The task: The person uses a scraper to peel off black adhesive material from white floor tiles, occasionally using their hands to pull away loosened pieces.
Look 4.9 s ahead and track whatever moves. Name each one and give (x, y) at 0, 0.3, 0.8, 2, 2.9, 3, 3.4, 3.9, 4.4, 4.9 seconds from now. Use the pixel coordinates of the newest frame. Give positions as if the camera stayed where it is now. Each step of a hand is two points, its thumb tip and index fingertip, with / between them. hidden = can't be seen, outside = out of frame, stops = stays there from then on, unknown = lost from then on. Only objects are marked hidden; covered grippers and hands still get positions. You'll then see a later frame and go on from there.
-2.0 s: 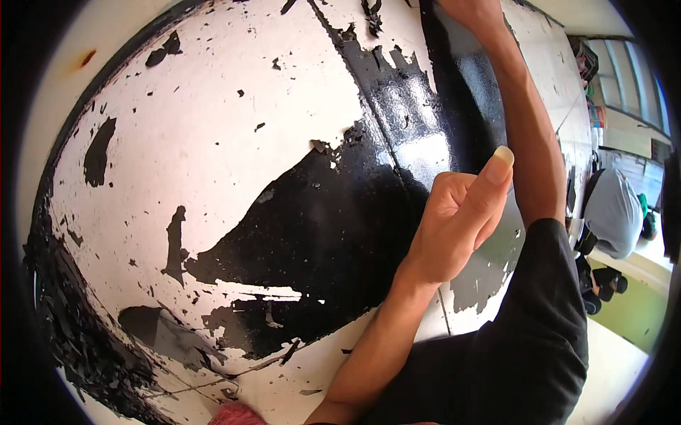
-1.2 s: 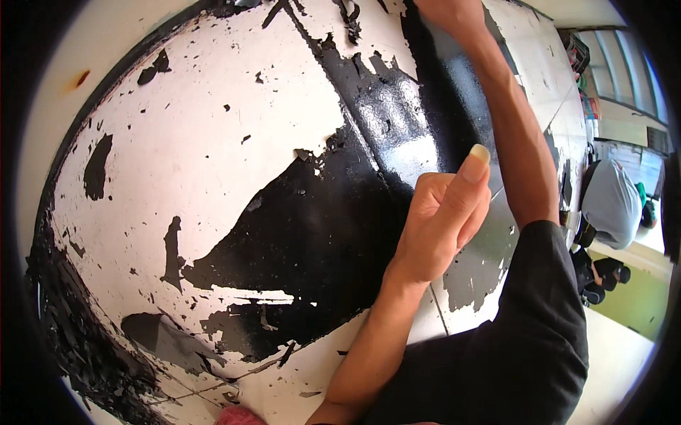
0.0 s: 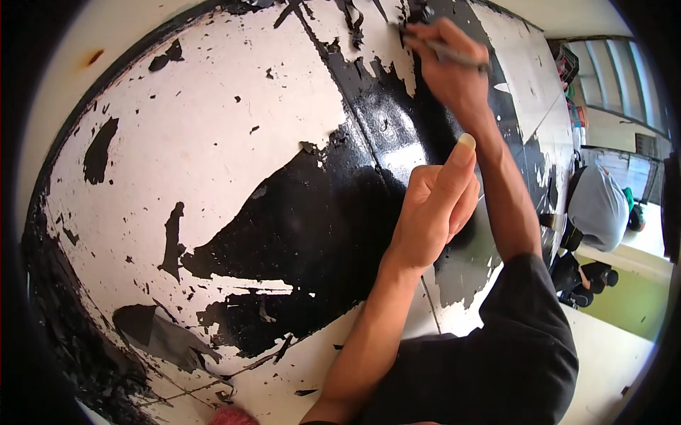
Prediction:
metal paint scraper: (438, 48) (433, 72) (441, 45) (411, 105) (442, 77) (459, 66) (504, 82) (477, 85) (459, 118) (448, 118)
left hand: (446, 138)/(442, 226) (435, 133)/(432, 222) (447, 136)/(440, 222) (405, 160)/(422, 237) (462, 169)/(447, 185) (476, 161)/(465, 172) (528, 217)/(508, 239) (521, 228)/(497, 239) (514, 251)/(491, 244) (509, 245)/(484, 245)
right hand: (416, 37)/(423, 39) (398, 60)/(408, 61) (410, 40)/(416, 37) (398, 93)/(413, 84) (432, 56)/(422, 56) (453, 47)/(441, 51) (478, 57)/(465, 52) (529, 96)/(465, 96) (496, 191)/(473, 171) (482, 198)/(457, 172)

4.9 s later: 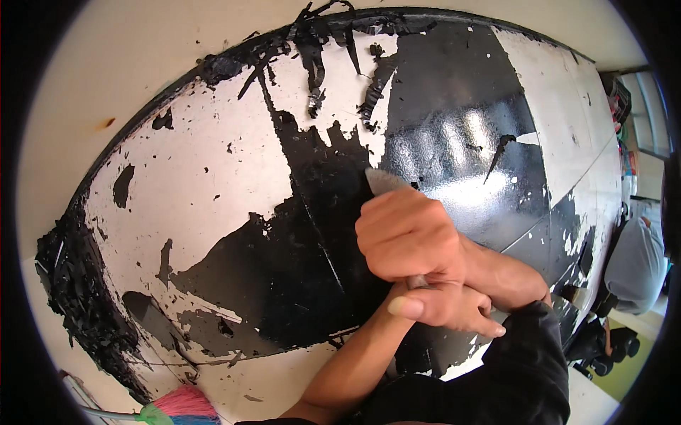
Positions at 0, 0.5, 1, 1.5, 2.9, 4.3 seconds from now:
metal paint scraper: (394, 204) (396, 205) (398, 207) hidden (456, 110) (466, 42)
left hand: (493, 332)/(473, 322) (503, 310)/(482, 312) (496, 317)/(476, 314) (505, 293)/(479, 299) (507, 292)/(480, 295) (512, 289)/(489, 293)
right hand: (387, 311)/(404, 262) (386, 223)/(425, 201) (401, 301)/(422, 264) (433, 238)/(448, 206) (489, 109)/(473, 126) (497, 23)/(481, 39)

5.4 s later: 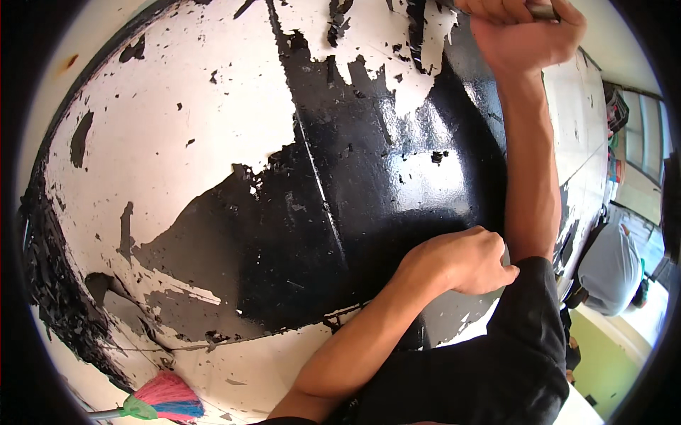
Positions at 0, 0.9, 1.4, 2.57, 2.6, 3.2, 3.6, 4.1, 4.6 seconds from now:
metal paint scraper: (511, 8) (502, 2) outside (476, 95) (474, 99) (444, 141) (463, 128) (507, 69) (509, 65)
right hand: outside/(524, 21) outside/(508, 7) outside/(499, 14) (600, 108)/(529, 143) (585, 129)/(517, 162) (471, 256)/(462, 220) (534, 196)/(491, 184) (559, 95)/(522, 95) outside/(524, 1)

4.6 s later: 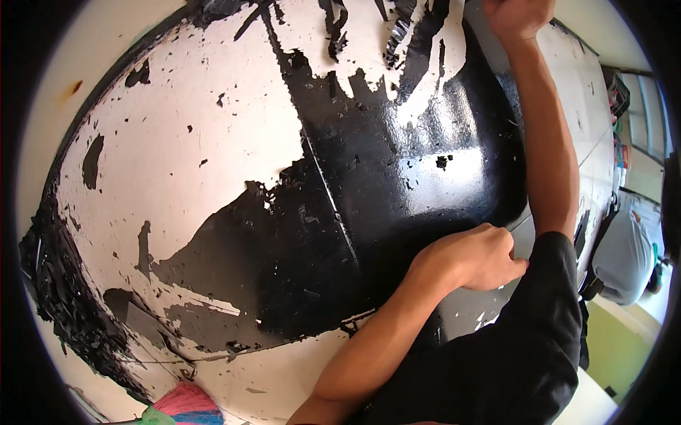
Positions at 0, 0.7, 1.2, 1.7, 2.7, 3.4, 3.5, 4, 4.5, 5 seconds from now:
metal paint scraper: (503, 66) (504, 61) (546, 93) (458, 150) (514, 74) (536, 30) (539, 47) (531, 49) (523, 51) (541, 38)
right hand: outside (574, 88)/(537, 85) (623, 135)/(572, 117) (480, 252)/(480, 211) (596, 98)/(552, 96) (594, 34)/(564, 50) (603, 63)/(572, 70) outside/(524, 9) (567, 59)/(549, 64) (596, 54)/(574, 51)

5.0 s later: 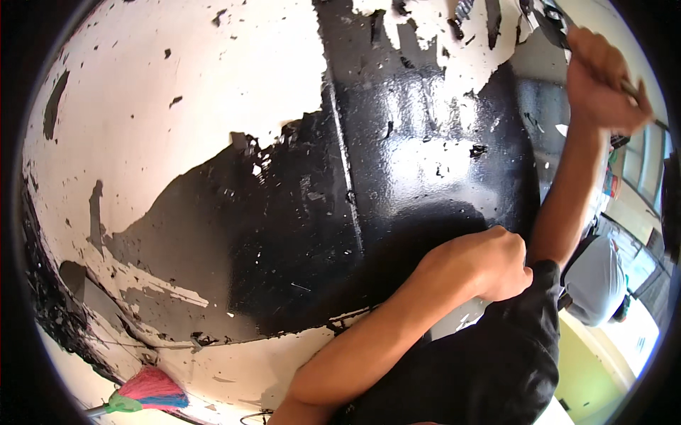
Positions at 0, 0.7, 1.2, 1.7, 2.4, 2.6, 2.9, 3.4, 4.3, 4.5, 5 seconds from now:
metal paint scraper: (587, 57) (567, 26) (549, 12) (540, 6) (550, 22) (548, 23) (545, 31) (541, 45) (564, 69) (539, 59) (512, 87)
left hand: (521, 267)/(487, 283) (520, 271)/(492, 281) (525, 273)/(489, 278) (526, 273)/(493, 275) (528, 271)/(497, 268) (526, 269)/(497, 271) (526, 265)/(497, 270) (526, 266)/(493, 265) (535, 293)/(477, 295) (527, 291)/(471, 293) (515, 319)/(449, 309)
right hand: (638, 95)/(615, 83) (609, 28)/(598, 15) unknown

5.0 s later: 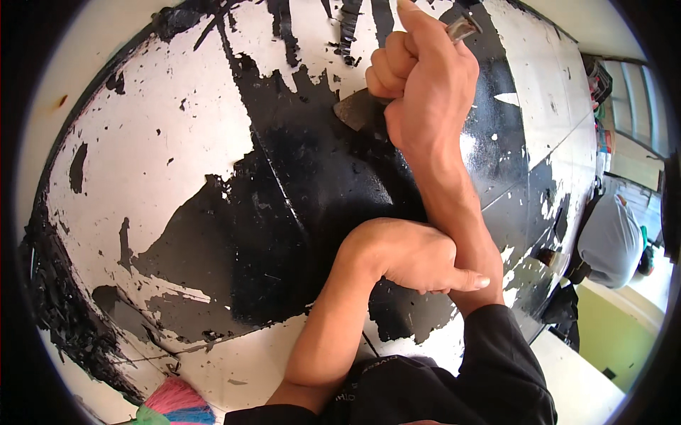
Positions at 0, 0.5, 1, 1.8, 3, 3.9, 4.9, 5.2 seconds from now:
metal paint scraper: (388, 85) (440, 47) (376, 93) (480, 45) (470, 7) (429, 55) (475, 6) hidden
left hand: (484, 288)/(421, 290) (490, 254)/(445, 272) (477, 289)/(423, 292) (488, 245)/(457, 258) (486, 245)/(449, 261) (447, 277)/(446, 263) (466, 262)/(450, 252) (477, 263)/(452, 259)
right hand: (417, 4)/(423, 59) outside/(480, 29) (376, 17)/(408, 77) (535, 5)/(526, 41) outside outside/(470, 39) outside outside

